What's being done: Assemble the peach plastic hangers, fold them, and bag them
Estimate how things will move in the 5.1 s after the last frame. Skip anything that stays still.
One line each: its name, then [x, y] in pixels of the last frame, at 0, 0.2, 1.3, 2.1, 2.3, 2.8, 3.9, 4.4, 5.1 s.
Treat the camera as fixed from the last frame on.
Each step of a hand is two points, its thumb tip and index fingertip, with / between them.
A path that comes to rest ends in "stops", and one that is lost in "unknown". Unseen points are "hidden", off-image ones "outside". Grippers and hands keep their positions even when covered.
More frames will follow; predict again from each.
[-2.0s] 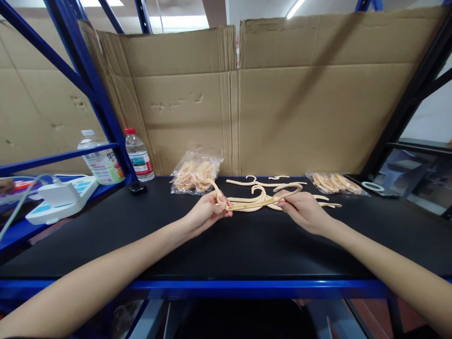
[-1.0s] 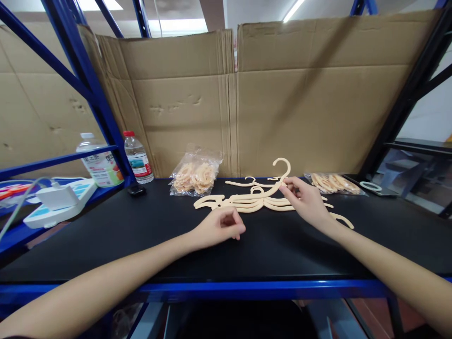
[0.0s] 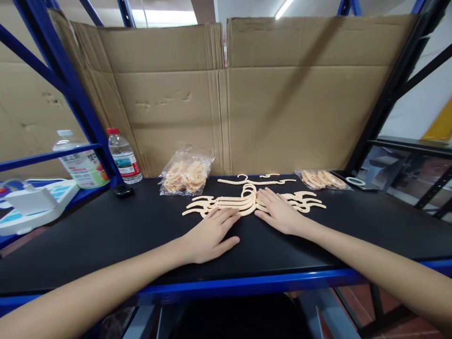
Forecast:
peach folding plastic hanger: [246, 181] [246, 181] [246, 181] [246, 181] [246, 181] [246, 181] [247, 181] [248, 169] [257, 176]
small peach hanger end piece: [270, 175] [270, 175] [270, 175] [266, 175] [266, 176] [250, 171] [196, 190] [191, 187] [187, 179]
left hand: [238, 240]/[245, 218] [239, 239]/[243, 214] [238, 237]/[247, 216] [235, 237]/[248, 231] [235, 237]/[248, 230] [238, 233]/[249, 221] [222, 198]/[218, 199] [219, 197]/[214, 197] [214, 190]/[211, 192]
right hand: [256, 210]/[255, 195] [256, 210]/[255, 194] [257, 207]/[255, 191] [263, 177]/[259, 176] [262, 177]/[259, 177] [260, 165]/[254, 166] [261, 181]/[258, 181] [260, 174]/[260, 174] [269, 187]/[264, 183]

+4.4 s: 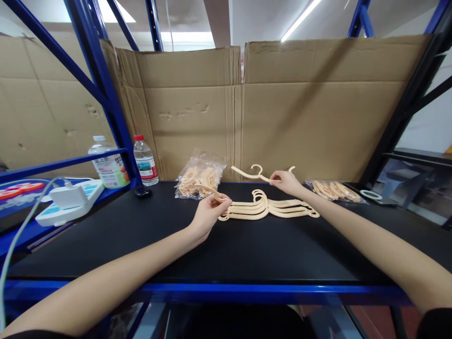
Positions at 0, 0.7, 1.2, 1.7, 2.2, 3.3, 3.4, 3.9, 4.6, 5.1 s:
peach folding plastic hanger: [268, 210] [268, 210] [268, 210] [268, 210] [268, 210] [268, 210] [268, 210] [268, 210] [263, 208] [267, 201]
peach folding plastic hanger: [259, 176] [271, 184] [277, 183] [275, 185] [271, 187] [268, 187] [270, 182] [268, 207] [264, 214] [267, 206]
small peach hanger end piece: [210, 191] [208, 184] [217, 186] [222, 185] [220, 191] [209, 192] [207, 193] [207, 226] [201, 220] [210, 211]
left hand: [234, 202]/[229, 201] [230, 195]/[227, 197] [231, 195]/[229, 198] [232, 196]/[230, 200] [235, 203]/[228, 205] [226, 198]/[222, 198] [226, 197]/[223, 197] [255, 263]/[271, 259] [237, 223]/[247, 214] [249, 214]/[250, 202]
right hand: [272, 182]/[271, 182] [282, 195]/[277, 191] [285, 194]/[279, 189] [285, 195]/[279, 190] [283, 197]/[276, 193] [281, 201]/[273, 194] [282, 198]/[274, 191] [277, 211]/[274, 211] [269, 221]/[267, 203] [269, 210]/[274, 196]

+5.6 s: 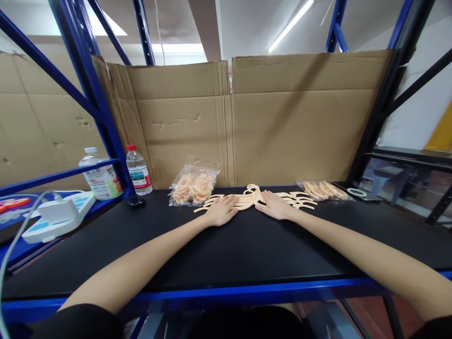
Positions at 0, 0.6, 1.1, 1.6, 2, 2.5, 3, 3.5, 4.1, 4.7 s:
peach folding plastic hanger: [255, 202] [254, 203] [253, 205] [253, 205] [253, 205] [253, 205] [253, 205] [252, 204] [255, 190] [248, 202]
small peach hanger end piece: [203, 209] [202, 210] [201, 209] [201, 209] [201, 209] [201, 209] [202, 209] [202, 207] [200, 199] [219, 211]
left hand: [238, 209]/[239, 199] [234, 210]/[240, 204] [235, 210]/[240, 209] [224, 223]/[229, 220] [224, 224]/[227, 218] [221, 222]/[223, 216] [229, 231]/[236, 229] [234, 231]/[237, 230] [223, 206]/[218, 204] [230, 215]/[229, 210]
right hand: [255, 206]/[260, 194] [256, 204]/[259, 194] [276, 185]/[272, 186] [291, 199]/[286, 200] [284, 207]/[281, 209] [297, 198]/[291, 201] [286, 208]/[282, 209] [284, 209]/[284, 212] [287, 204]/[286, 204] [282, 210]/[280, 208]

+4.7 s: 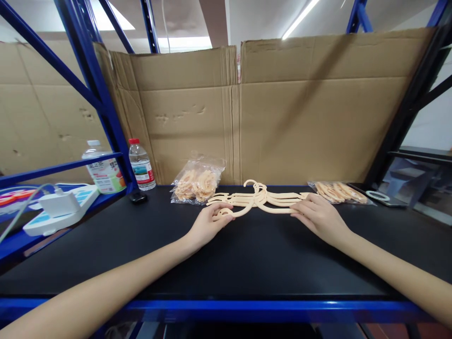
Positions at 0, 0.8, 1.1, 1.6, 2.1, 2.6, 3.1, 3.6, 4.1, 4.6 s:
peach folding plastic hanger: [255, 202] [259, 203] [258, 212] [262, 224] [260, 219] [261, 221] [258, 233] [256, 236] stops
left hand: [235, 216]/[234, 210] [235, 216]/[235, 211] [235, 213]/[230, 204] [256, 214]/[251, 210] [252, 214]/[250, 206] [254, 212]/[254, 211] [253, 216]/[248, 213] [240, 220]/[244, 210] [236, 213]/[243, 207] [238, 221]/[244, 215]
right hand: [294, 213]/[291, 210] [295, 211]/[288, 200] [297, 209]/[289, 204] [267, 199]/[262, 202] [262, 215]/[261, 219] [262, 217]/[259, 221] [256, 218]/[251, 216] [268, 214]/[259, 213] [298, 200]/[293, 202] [290, 206]/[289, 206]

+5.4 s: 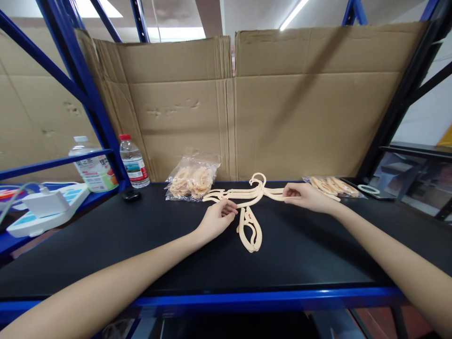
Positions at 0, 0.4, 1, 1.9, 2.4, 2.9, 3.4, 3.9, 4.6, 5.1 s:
peach folding plastic hanger: [262, 192] [270, 182] [266, 184] [254, 186] [259, 194] [249, 224] [258, 220] [256, 221] [275, 230] [275, 230]
left hand: [234, 215]/[237, 209] [235, 211]/[236, 207] [234, 204]/[231, 193] [229, 196]/[226, 194] [228, 191]/[220, 181] [247, 205]/[245, 200] [255, 215]/[253, 208] [254, 215]/[251, 210] [258, 254]/[268, 231] [257, 252]/[265, 234]
right hand: [285, 200]/[285, 199] [290, 192]/[290, 193] [285, 194]/[284, 195] [288, 188]/[279, 188] [287, 185]/[284, 173] [259, 222]/[253, 212] [262, 215]/[259, 211] [263, 211]/[253, 212] [268, 215]/[272, 217] [282, 261]/[266, 233]

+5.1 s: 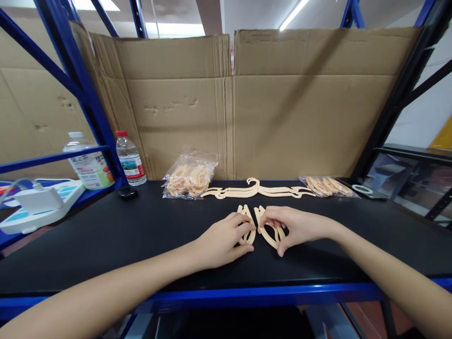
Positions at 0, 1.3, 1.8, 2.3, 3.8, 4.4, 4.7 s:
peach folding plastic hanger: [270, 228] [259, 219] stops
peach folding plastic hanger: [245, 226] [237, 218] stops
peach folding plastic hanger: [256, 191] [256, 191] [265, 173] [261, 174] [246, 179] [255, 214] [250, 212]
left hand: [253, 249]/[260, 232] [226, 210]/[231, 205] [226, 201]/[228, 199] [230, 198]/[222, 186] [231, 196]/[231, 195] [237, 197]/[234, 199] [245, 209]/[241, 205]
right hand: [276, 257]/[262, 230] [279, 196]/[279, 198] [286, 183]/[288, 184] [283, 185]/[279, 185] [280, 183]/[278, 175] [279, 185]/[279, 181] [259, 213]/[252, 215]

